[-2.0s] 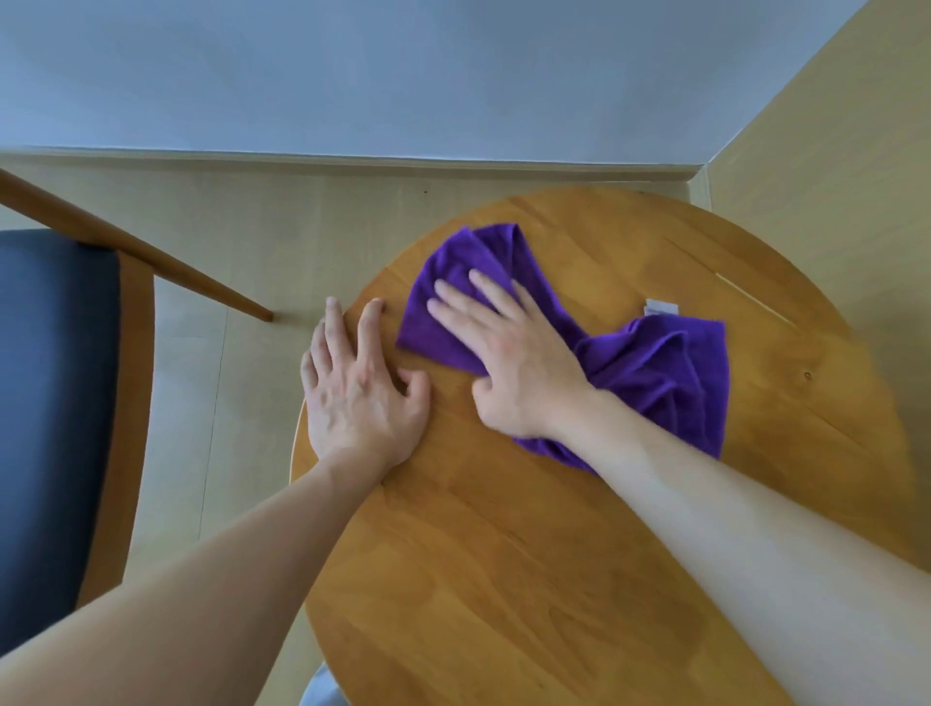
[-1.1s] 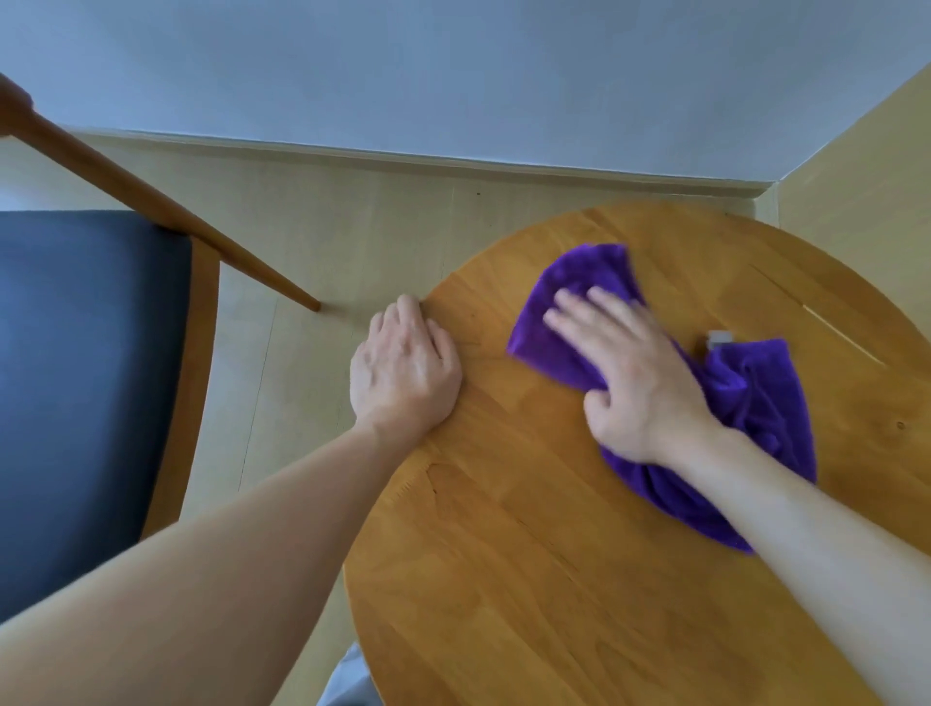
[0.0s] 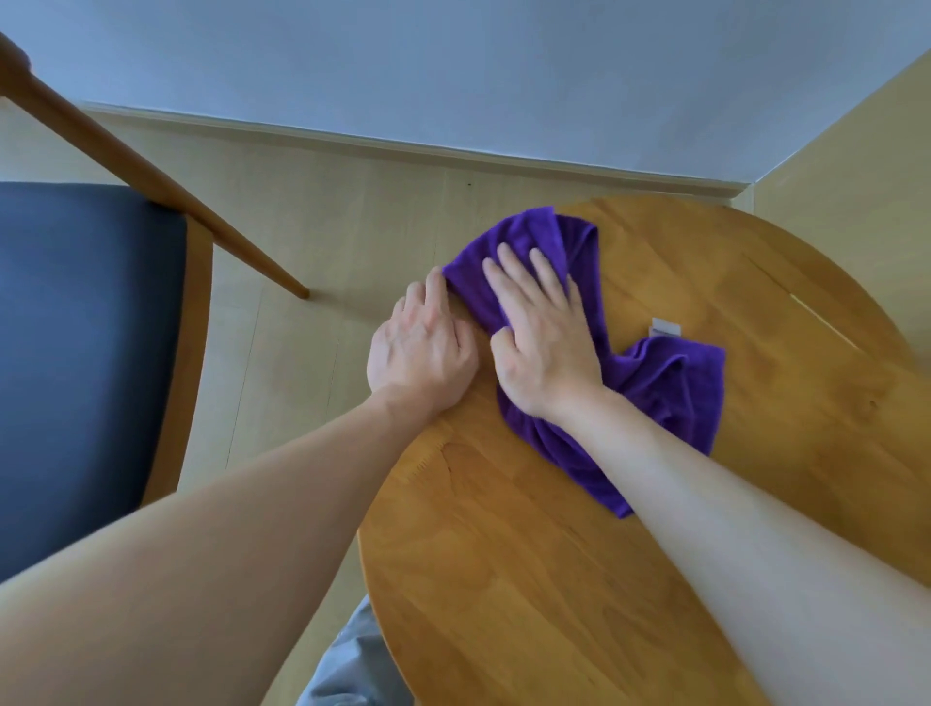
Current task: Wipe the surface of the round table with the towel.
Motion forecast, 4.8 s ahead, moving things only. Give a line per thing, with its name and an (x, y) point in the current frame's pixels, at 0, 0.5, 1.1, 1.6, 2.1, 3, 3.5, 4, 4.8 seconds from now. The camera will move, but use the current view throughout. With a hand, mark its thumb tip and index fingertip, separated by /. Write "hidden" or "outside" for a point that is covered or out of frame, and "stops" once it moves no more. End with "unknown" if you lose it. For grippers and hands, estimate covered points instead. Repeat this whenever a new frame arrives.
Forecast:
purple towel: (604, 361) (594, 416) (589, 439) (587, 492) (539, 511) (531, 494) (535, 568) (493, 453) (463, 484)
left hand: (451, 312)/(442, 269) (415, 515)/(390, 431) (420, 518)/(387, 433) (423, 521)/(391, 436) (415, 526)/(398, 442) (552, 474)/(505, 387) (586, 596)/(497, 494) (516, 465)/(457, 391) (487, 490)/(421, 424)
right hand: (507, 325)/(491, 260) (505, 385)/(512, 312) (488, 412)/(500, 331) (503, 485)/(459, 409) (461, 519)/(424, 436) (660, 464)/(663, 387) (649, 446)/(652, 377) (653, 441)/(657, 369) (561, 455)/(542, 378)

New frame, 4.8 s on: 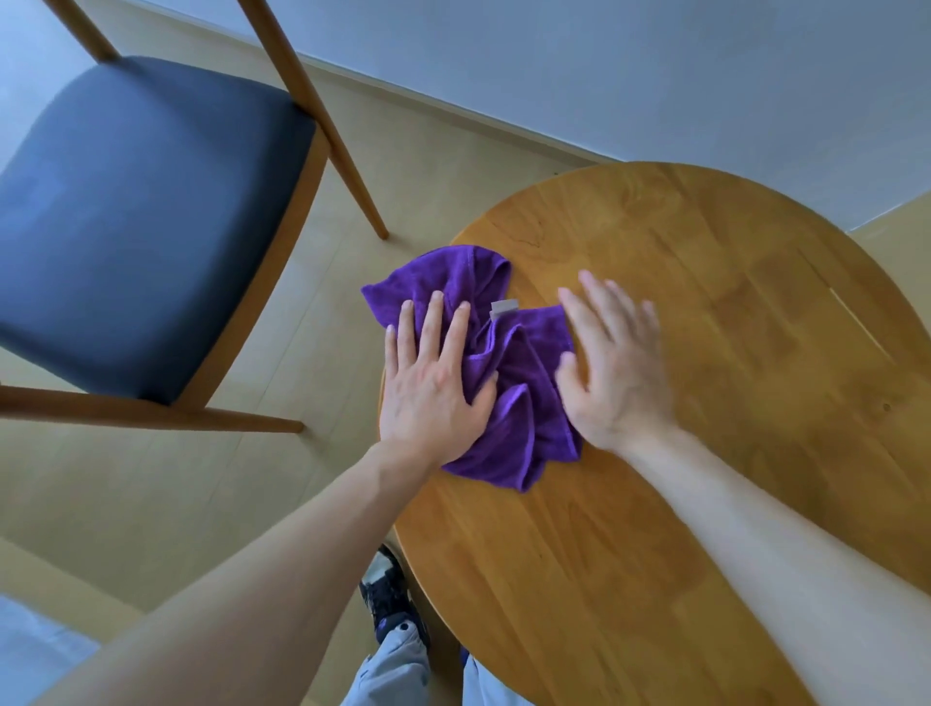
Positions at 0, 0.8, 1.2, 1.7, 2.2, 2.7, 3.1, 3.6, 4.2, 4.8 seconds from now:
purple towel: (480, 364) (467, 394) (471, 457) (479, 473) (483, 393) (483, 377) (479, 448) (474, 437) (490, 481) (492, 528)
left hand: (499, 372)/(459, 306) (481, 402)/(444, 336) (478, 472)/(457, 393) (490, 495)/(465, 416) (499, 401)/(471, 331) (508, 388)/(478, 300) (511, 494)/(482, 365) (372, 461)/(401, 340) (377, 467)/(430, 334) (390, 447)/(431, 338)
right hand: (571, 354)/(572, 290) (530, 333)/(553, 269) (529, 331)/(553, 265) (529, 333)/(553, 267) (529, 333)/(552, 267) (529, 331)/(552, 266) (528, 332)/(548, 265) (389, 440)/(413, 365) (398, 462)/(423, 395) (404, 523)/(409, 424)

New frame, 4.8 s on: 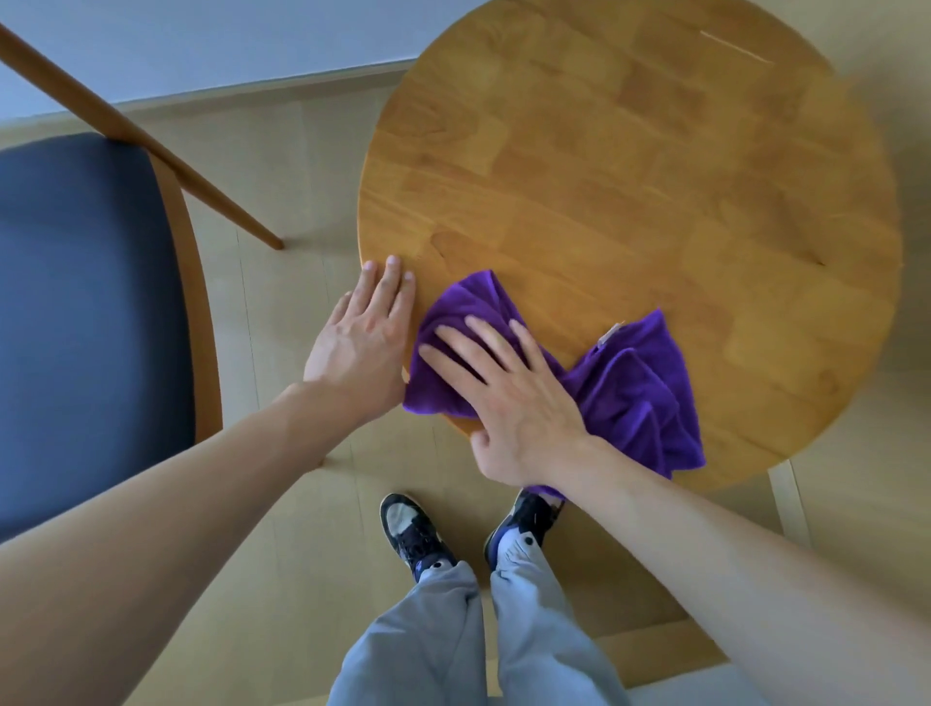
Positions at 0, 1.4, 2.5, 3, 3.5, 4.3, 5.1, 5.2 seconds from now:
purple towel: (560, 386) (545, 465) (627, 465) (712, 445) (796, 404) (796, 383) (816, 321) (850, 306)
left hand: (430, 383)/(406, 263) (501, 437)/(501, 345) (580, 475)/(612, 338) (572, 476)/(612, 337) (620, 444)/(629, 317) (669, 411)/(708, 277) (666, 410)/(695, 292) (667, 410)/(709, 279)
right hand: (485, 433)/(436, 350) (538, 476)/(519, 473) (621, 497)/(598, 459) (653, 453)/(652, 424) (787, 389)/(788, 373) (757, 405)/(768, 373) (740, 285)/(748, 274) (817, 222)/(820, 211)

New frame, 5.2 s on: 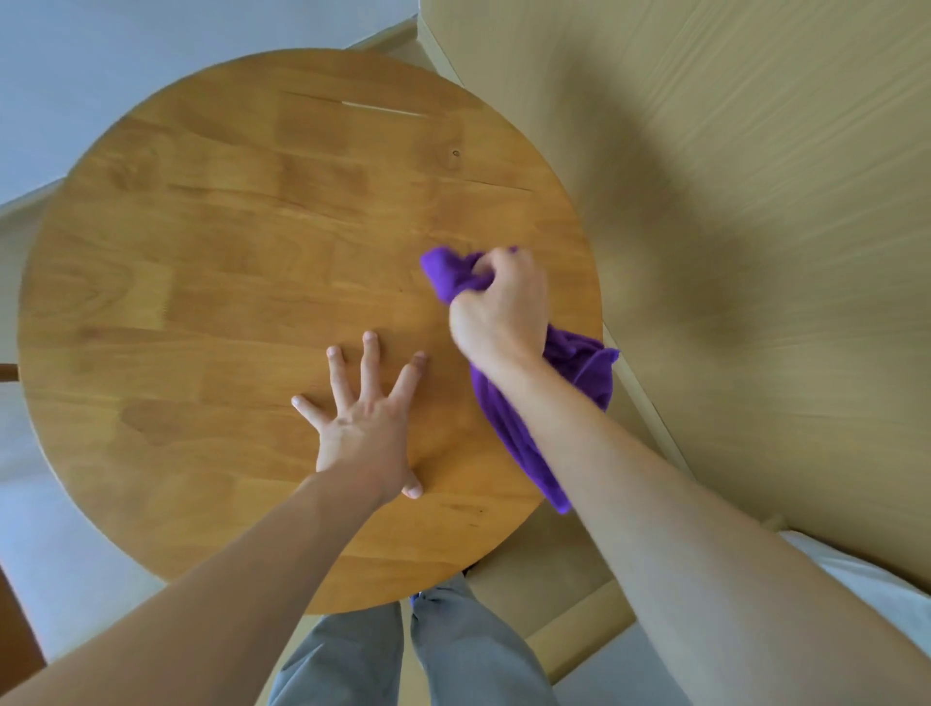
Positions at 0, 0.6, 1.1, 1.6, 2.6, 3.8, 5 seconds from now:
purple towel: (524, 357) (515, 368) (520, 297) (543, 339) (491, 363) (446, 285) (461, 233)
left hand: (419, 491)/(420, 350) (421, 489)/(417, 345) (422, 486)/(419, 344) (421, 488)/(416, 345) (418, 492)/(413, 363) (339, 391)/(334, 233) (339, 388)/(334, 232)
right hand: (473, 284)/(466, 276) (479, 369)/(517, 317) (504, 280)/(535, 250) (526, 335)/(539, 288) (453, 363)/(469, 322) (403, 279)/(431, 232) (428, 211)/(463, 169)

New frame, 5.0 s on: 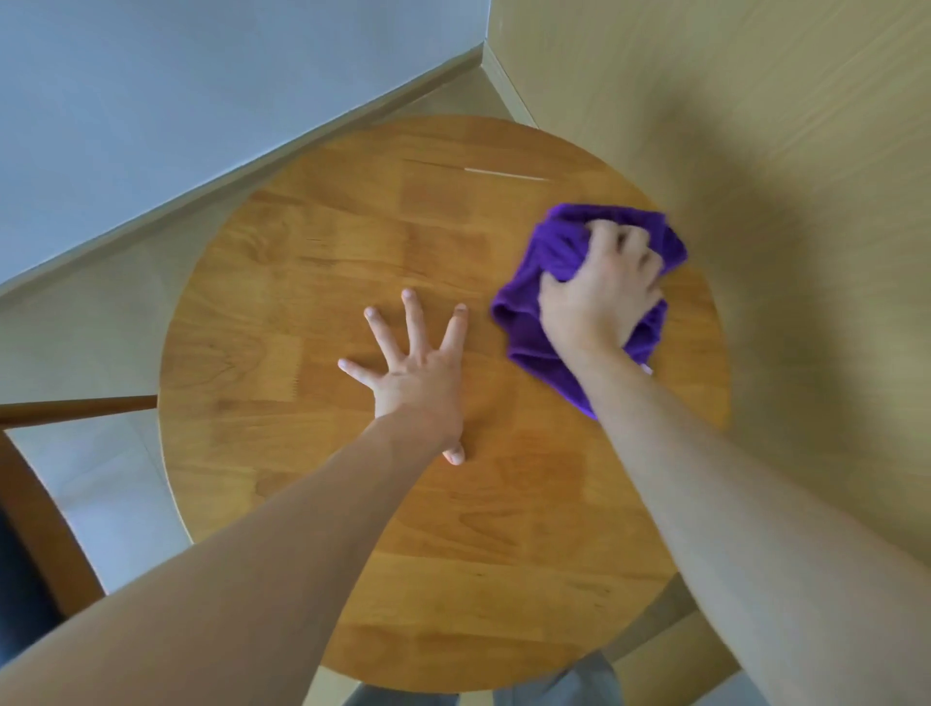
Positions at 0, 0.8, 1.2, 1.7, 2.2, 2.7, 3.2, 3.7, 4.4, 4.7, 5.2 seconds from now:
purple towel: (582, 298) (570, 378) (607, 264) (660, 336) (560, 297) (477, 246) (424, 229) (493, 265) (451, 347) (406, 320) (325, 367)
left hand: (462, 460)/(458, 301) (462, 464)/(460, 302) (465, 461)/(461, 298) (463, 458)/(458, 296) (463, 459)/(457, 303) (461, 450)/(445, 305) (379, 439)/(343, 283) (366, 478)/(319, 334) (369, 480)/(264, 356) (347, 500)/(265, 388) (335, 519)/(194, 421)
right hand: (547, 275)/(587, 235) (532, 399)/(539, 337) (576, 238)/(609, 194) (631, 308)/(660, 268) (532, 306)/(523, 258) (455, 270)/(439, 211) (389, 227)/(396, 170) (454, 250)/(483, 208) (411, 352)/(429, 298) (389, 338)/(365, 286) (325, 387)/(279, 342)

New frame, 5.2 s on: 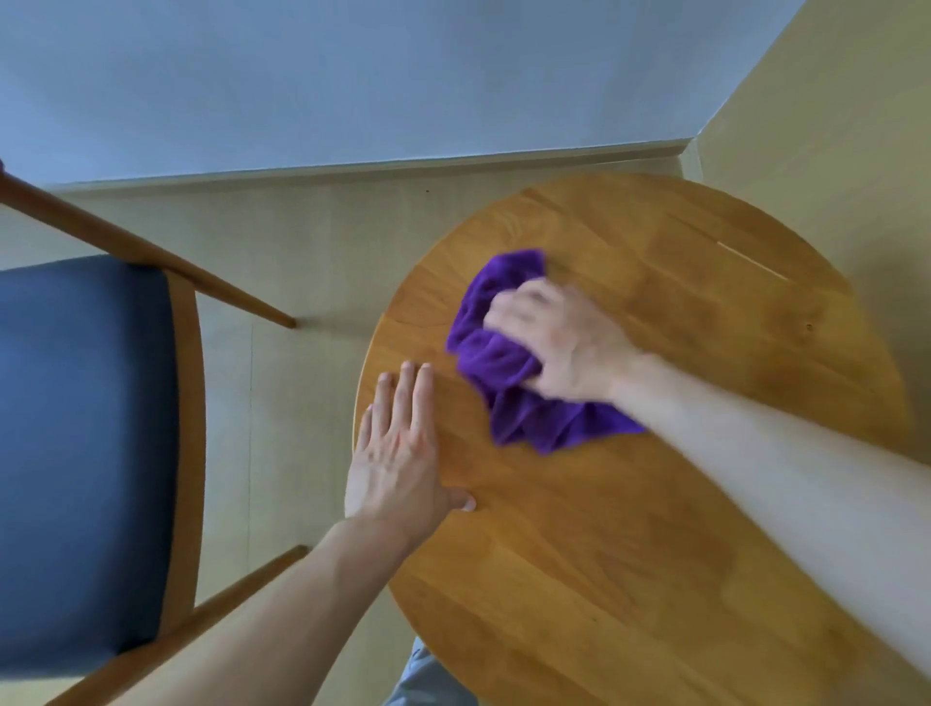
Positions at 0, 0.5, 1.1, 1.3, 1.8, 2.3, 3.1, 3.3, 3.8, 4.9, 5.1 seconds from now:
purple towel: (524, 357) (483, 368) (472, 325) (552, 260) (587, 335) (638, 264) (772, 364) (776, 415) (821, 539) (743, 646) (774, 630)
left hand: (485, 496)/(423, 353) (484, 494)/(391, 358) (483, 494)/(405, 372) (479, 496)/(421, 350) (557, 418)/(531, 269) (558, 407)/(557, 273) (561, 416)/(649, 295) (574, 404)/(676, 336) (711, 552)/(776, 417) (701, 547)/(733, 470) (648, 641)/(687, 520)
right hand: (514, 373)/(496, 318) (470, 391)/(450, 332) (457, 351)/(440, 289) (525, 244)/(554, 199) (553, 333)/(563, 276) (604, 242)/(634, 198) (750, 349)/(811, 321) (753, 403)/(806, 367) (793, 532)/(853, 492) (696, 635)/(754, 597) (739, 626)/(789, 585)

